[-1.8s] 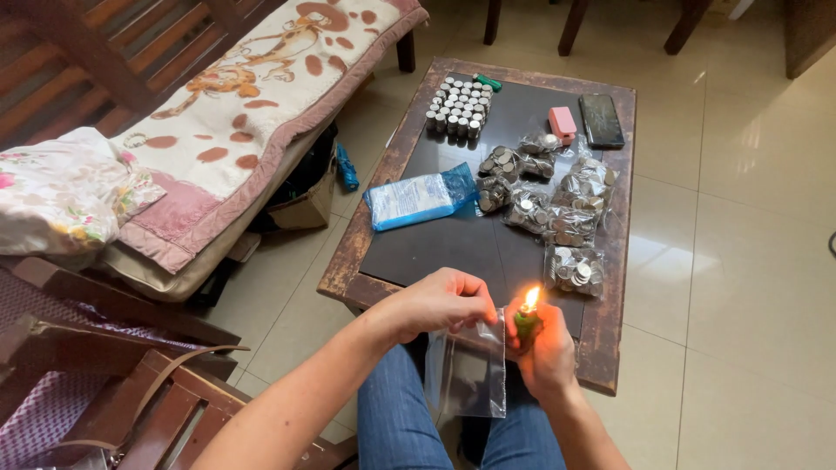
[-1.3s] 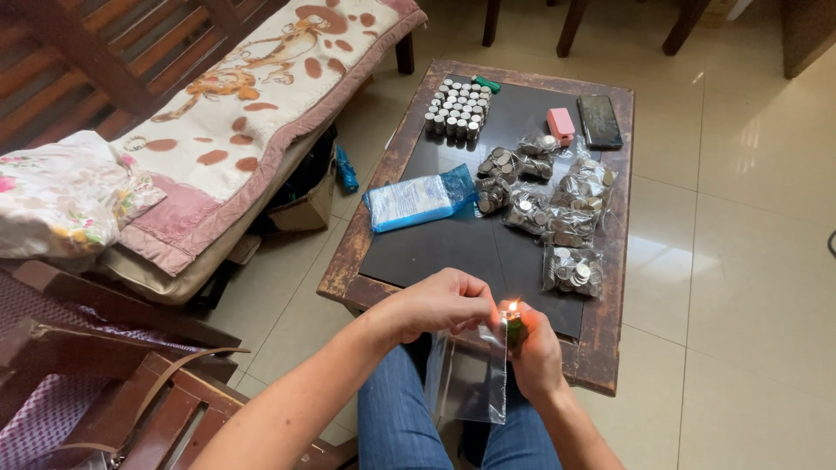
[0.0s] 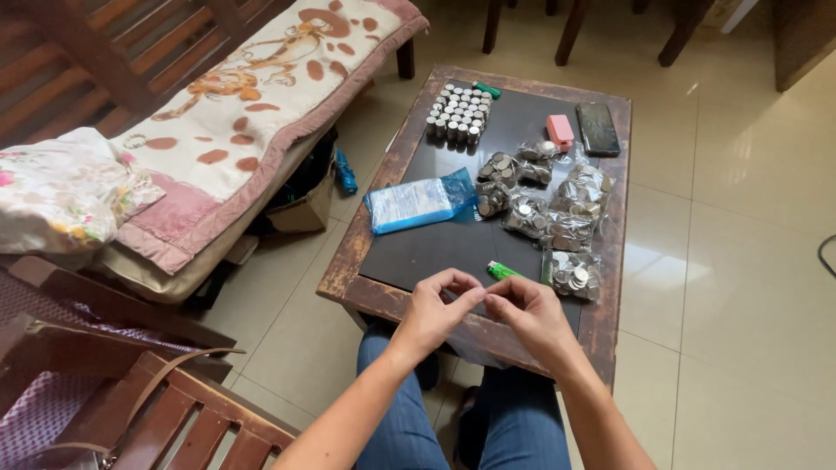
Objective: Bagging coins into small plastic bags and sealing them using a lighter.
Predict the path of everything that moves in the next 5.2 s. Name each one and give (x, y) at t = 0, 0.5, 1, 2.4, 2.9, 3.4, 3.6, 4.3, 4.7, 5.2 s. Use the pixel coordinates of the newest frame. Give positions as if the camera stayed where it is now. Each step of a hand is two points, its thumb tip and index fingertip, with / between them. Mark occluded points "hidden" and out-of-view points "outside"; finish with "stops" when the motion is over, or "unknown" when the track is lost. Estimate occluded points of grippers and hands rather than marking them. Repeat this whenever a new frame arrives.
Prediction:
small clear plastic bag: (473, 333) (463, 305) (446, 289) (434, 208) (436, 206) (429, 195) (430, 191) (454, 170) (442, 177) (438, 171)
stack of silver coins: (474, 134) (474, 134) (474, 134) (474, 134) (483, 140) (477, 151) (474, 151) (454, 148) hidden hidden
left hand: (483, 291)/(482, 287) (423, 256)/(426, 260) (401, 293)/(405, 290) (419, 189)/(429, 186) (415, 182)/(428, 180) (414, 171)/(423, 167) (415, 168)/(422, 162) (449, 165)/(451, 145) (426, 168)/(437, 146) (421, 175)/(429, 153)
right hand: (484, 300)/(482, 297) (535, 320)/(527, 307) (509, 333)/(501, 318) (481, 151)/(488, 147) (477, 146)/(488, 144) (475, 162)/(478, 152) (473, 168)/(473, 161) (441, 159)/(441, 145) (448, 165)/(436, 141) (471, 153)/(476, 150)

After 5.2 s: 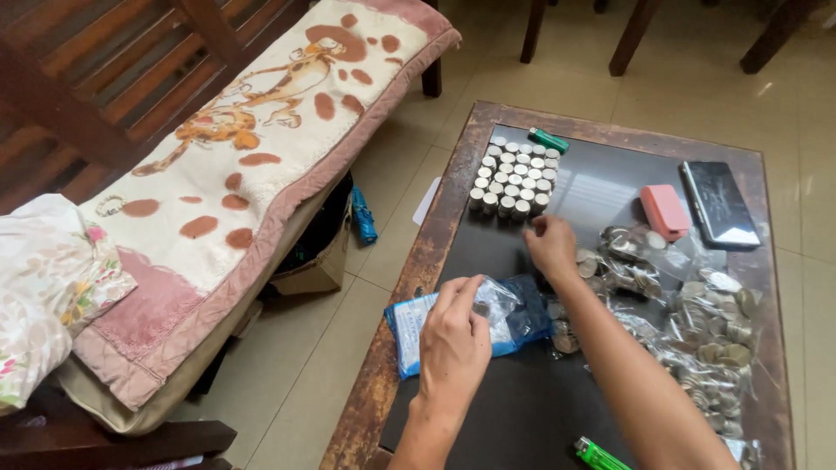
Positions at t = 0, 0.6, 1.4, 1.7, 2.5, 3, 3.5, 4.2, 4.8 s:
small clear plastic bag: (494, 307) (481, 304) (485, 296) (480, 302) (481, 292) (479, 294) (480, 293) (478, 298) (474, 296)
stack of silver coins: (521, 210) (519, 221) (526, 238) (474, 286) hidden hidden hidden hidden hidden
stack of silver coins: (506, 206) (506, 206) (506, 206) (506, 206) (513, 204) (501, 223) (527, 233) hidden hidden
left hand: (468, 312)/(480, 276) (453, 303)/(466, 275) (465, 299)/(472, 267) (468, 302)/(482, 269) (461, 294)/(475, 266) (459, 293)/(471, 266) (462, 291)/(472, 262) (457, 292)/(464, 262) (453, 295)/(462, 264)
right hand: (525, 230)/(531, 223) (512, 229)/(527, 222) (508, 257)/(499, 231) (480, 292)/(465, 250) (505, 213)/(523, 212) (491, 240)/(501, 223) (510, 250)/(502, 225) (507, 217)/(510, 213) (491, 229)/(506, 222)

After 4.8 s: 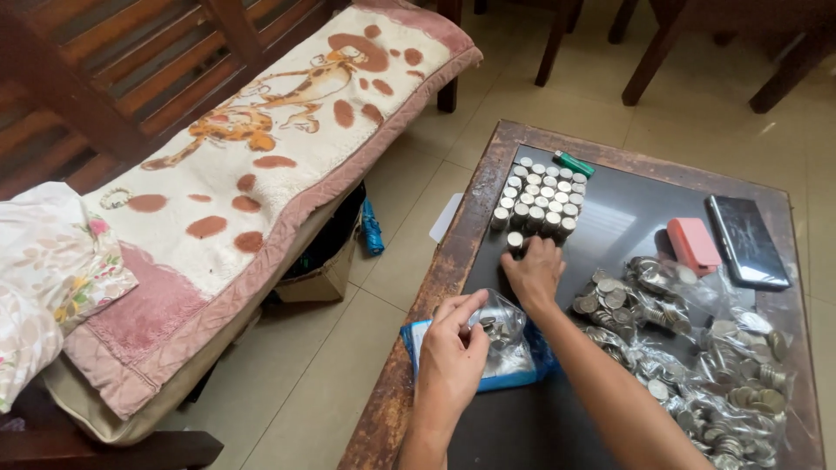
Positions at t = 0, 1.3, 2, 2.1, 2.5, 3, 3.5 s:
stack of silver coins: (500, 218) (500, 218) (499, 217) (499, 218) (504, 248) (538, 272) (489, 326)
right hand: (509, 254)/(523, 247) (510, 288)/(501, 287) (489, 223)/(508, 225) (491, 226)/(508, 226) (493, 259)/(501, 233) (524, 281)/(517, 268) (501, 347)/(487, 314)

